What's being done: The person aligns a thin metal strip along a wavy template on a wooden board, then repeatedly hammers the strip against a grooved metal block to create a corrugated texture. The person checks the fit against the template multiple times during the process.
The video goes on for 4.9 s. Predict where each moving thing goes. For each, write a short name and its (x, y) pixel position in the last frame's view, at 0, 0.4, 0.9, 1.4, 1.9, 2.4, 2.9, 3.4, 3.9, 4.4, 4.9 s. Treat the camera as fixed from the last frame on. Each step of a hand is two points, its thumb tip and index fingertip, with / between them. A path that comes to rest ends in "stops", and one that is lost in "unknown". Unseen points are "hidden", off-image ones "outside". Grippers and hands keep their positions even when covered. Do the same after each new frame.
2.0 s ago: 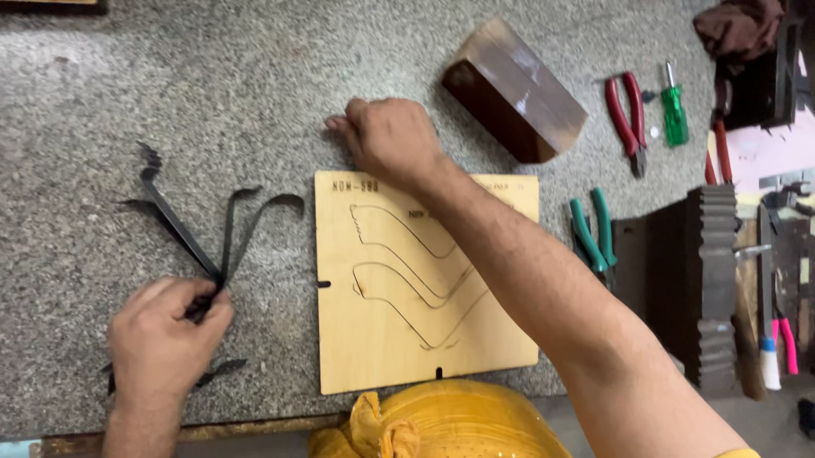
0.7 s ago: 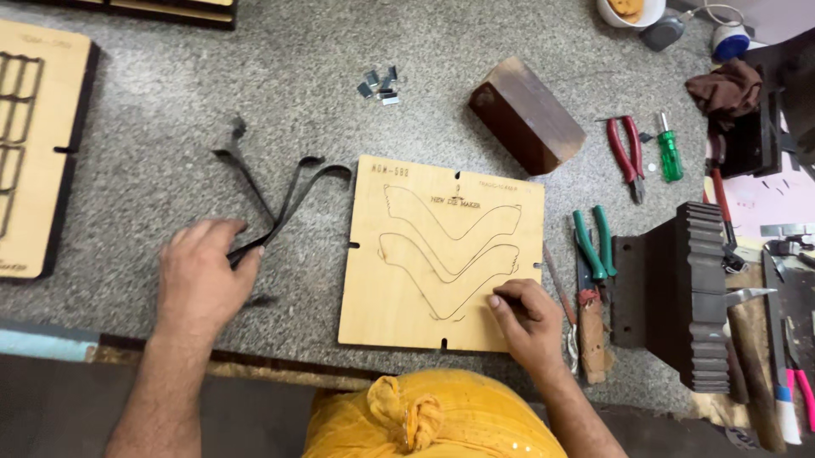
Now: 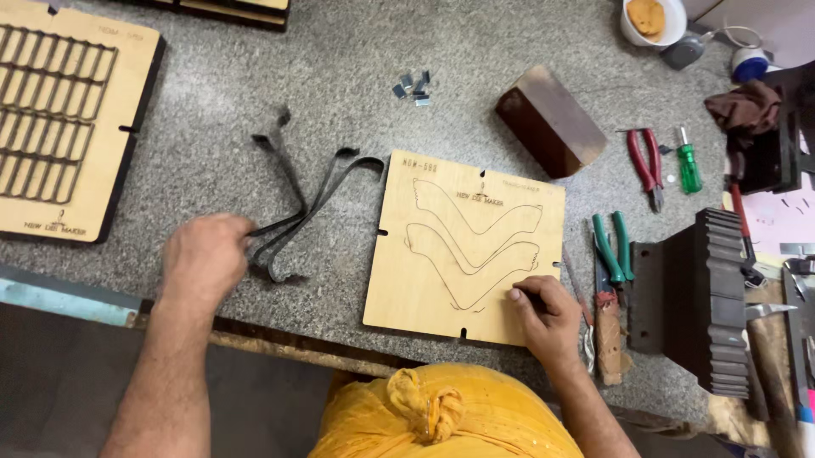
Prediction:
wooden template board: (467, 249) (467, 249) (467, 249) (467, 249) (467, 249) (485, 265) (490, 267) (465, 273) (488, 272) (482, 290) (482, 290)
V-shaped metal strip with crimped end: (303, 212) (298, 200) (317, 215) (429, 323) (414, 324) (414, 282) (402, 287) (401, 311) (400, 332) (420, 329) (406, 362)
V-shaped dark metal strip: (301, 216) (297, 201) (394, 186) stops
left hand: (243, 236)/(252, 229) (238, 224)/(243, 220) (234, 231)/(257, 222) (391, 291)/(412, 281) (456, 324)/(466, 314) (418, 289)/(425, 269) (407, 295)/(415, 277) (406, 313)/(416, 298) (434, 343)/(450, 337) (456, 350)/(469, 344) (461, 367)/(467, 362)
right hand: (514, 289)/(520, 286) (512, 294)/(518, 291) (513, 299)/(520, 295) (544, 300)/(554, 286) (528, 318)/(552, 297) (556, 275)/(581, 251) (458, 356)/(484, 273) (504, 375)/(498, 298) (518, 366)/(535, 298) (502, 391)/(514, 345) (500, 378)/(507, 366)

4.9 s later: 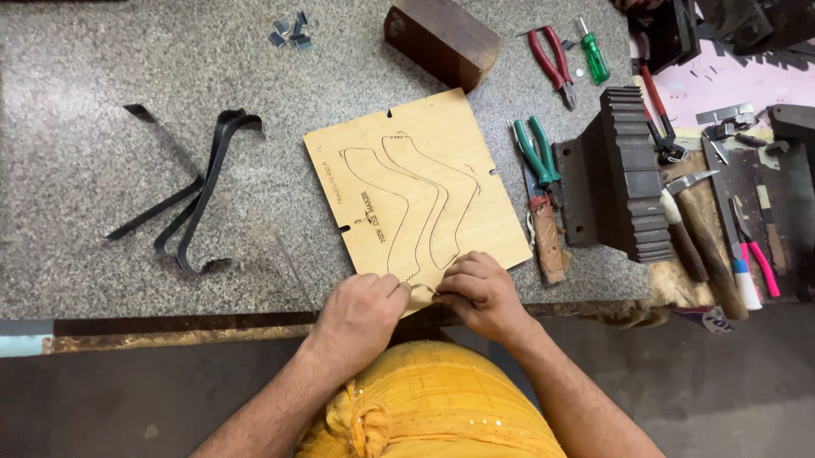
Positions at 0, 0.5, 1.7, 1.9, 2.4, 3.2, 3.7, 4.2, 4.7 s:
V-shaped metal strip with crimped end: (337, 321) (315, 346) (302, 355) (299, 356) (301, 355) (297, 348) (298, 348) (296, 352) (341, 279)
left hand: (396, 307)/(401, 299) (375, 310)/(381, 299) (359, 311)/(361, 295) (353, 312)/(357, 295) (356, 310)/(359, 298) (353, 307)/(360, 291) (356, 307)/(364, 295) (359, 308)/(365, 299) (364, 248)/(365, 241)
right hand: (440, 300)/(443, 289) (451, 284)/(451, 261) (437, 283)/(439, 268) stops

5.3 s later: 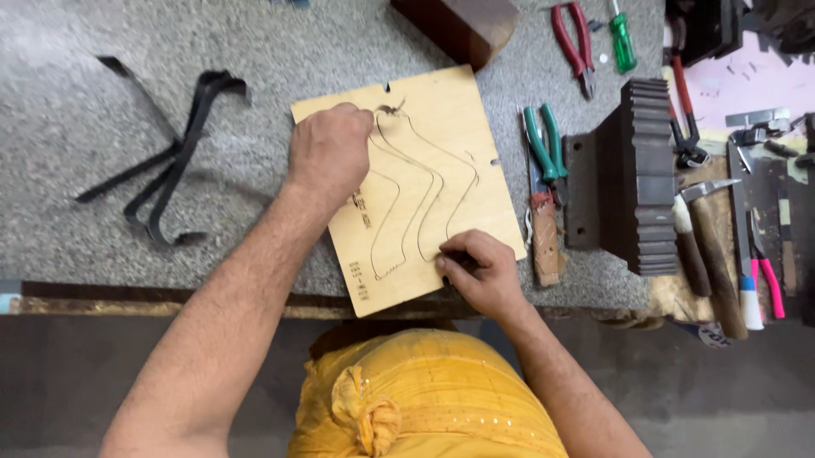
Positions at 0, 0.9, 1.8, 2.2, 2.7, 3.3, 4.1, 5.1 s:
V-shaped metal strip with crimped end: (312, 184) (223, 36) (223, 36) (223, 36) hidden hidden hidden hidden
hooked metal strip with crimped end: (182, 159) (182, 159) (225, 161) (244, 164) (379, 187) (375, 182) (367, 184) (365, 184)
right hand: (440, 260)/(445, 248) (458, 249)/(464, 242) (454, 237)/(461, 227) (457, 236)/(462, 224) (454, 251)/(459, 238) (446, 252)/(449, 238) (420, 251)/(421, 236) (407, 251)/(405, 240)

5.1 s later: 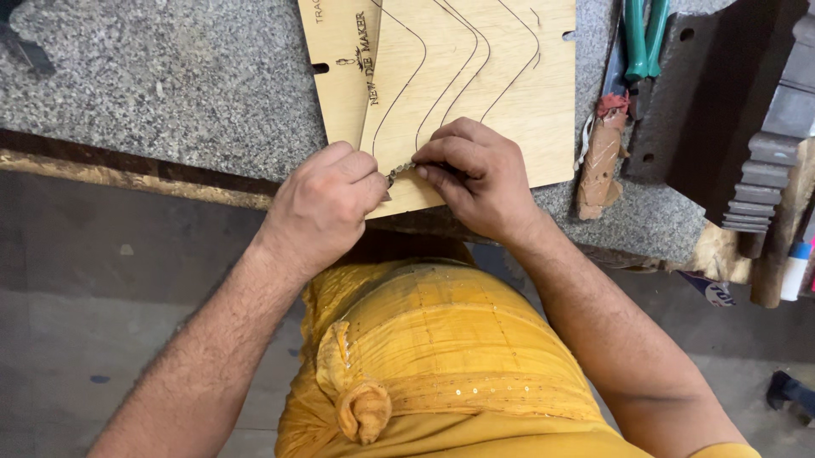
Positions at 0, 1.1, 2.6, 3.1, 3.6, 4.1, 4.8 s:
hooked metal strip with crimped end: (372, 66) (369, 70) (370, 72) (370, 74) (371, 73) (436, 48) (703, 211)
left hand: (378, 196)/(375, 196) (370, 197)/(376, 194) (371, 198)/(379, 194) (371, 199)/(377, 195) (371, 201)/(379, 200) (397, 222)/(415, 217) (580, 337)/(625, 330)
right hand: (421, 170)/(421, 154) (425, 169)/(423, 154) (420, 172)/(421, 152) (417, 175)/(420, 154) (429, 173)/(425, 155) (448, 202)/(455, 188) (634, 327)/(658, 334)

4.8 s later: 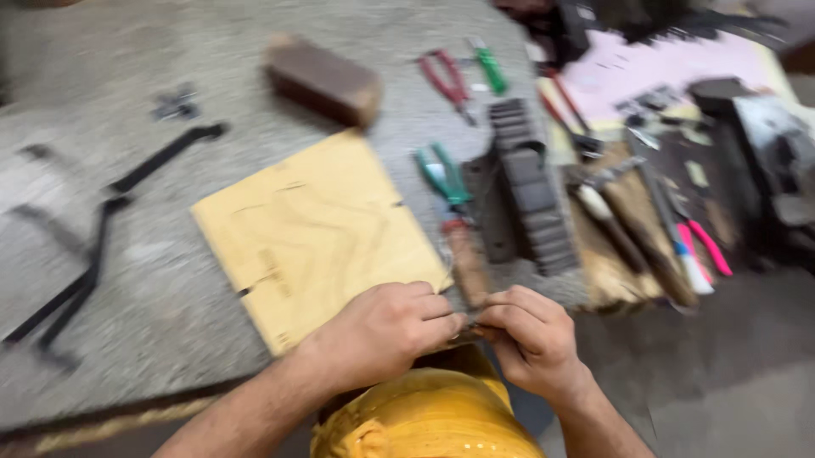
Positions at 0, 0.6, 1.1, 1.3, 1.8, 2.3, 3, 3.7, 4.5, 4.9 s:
hooked metal strip with crimped end: (455, 235) (667, 169) (711, 142) (706, 151) (703, 158) (704, 159) (707, 151) (714, 138) (766, 127) (771, 122)
left hand: (433, 342)/(458, 325) (638, 254)/(657, 240) (688, 205)/(699, 192) (687, 208)/(698, 196) (687, 210)/(695, 200) (684, 204)/(694, 198) (688, 205)/(698, 195) (687, 193)/(704, 183) (730, 176)/(750, 169) (710, 211)/(716, 194)
right hand: (485, 326)/(482, 319) (750, 369)/(793, 365) outside outside outside outside outside outside (723, 438)/(729, 446) (775, 307)/(806, 289)

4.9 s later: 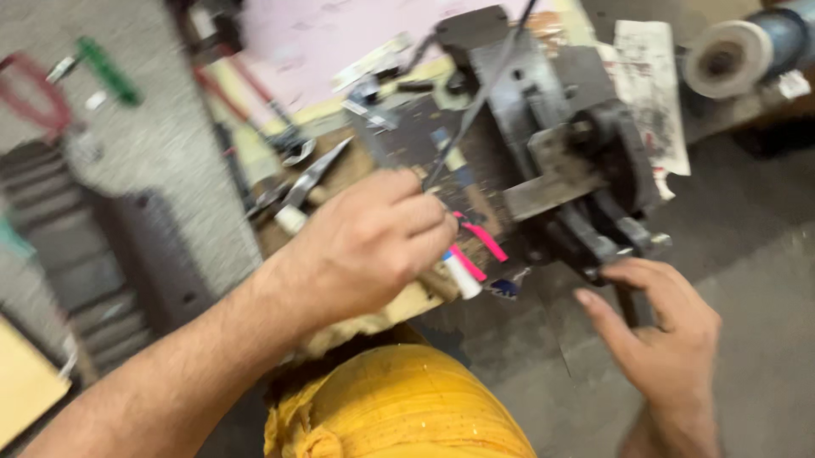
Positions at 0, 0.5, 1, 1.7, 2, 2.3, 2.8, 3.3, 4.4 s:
hooked metal strip with crimped end: (478, 102) (68, 354) (3, 360) (12, 340) (6, 341) outside outside (1, 344) outside
left hand: (433, 258)/(436, 232) outside (41, 457)/(34, 443) (59, 431)/(58, 426) (58, 431)/(52, 434) (49, 431)/(44, 432) (52, 432)/(46, 434) (54, 430)/(47, 435) (35, 428)/(19, 412)
right hand: (577, 304)/(603, 276) (160, 440)/(124, 451) (108, 402)/(89, 396) (109, 374)/(92, 354) (108, 371)/(92, 352) (109, 370)/(94, 350) (108, 372)/(92, 353) (95, 389)/(65, 379) (85, 412)/(57, 414)

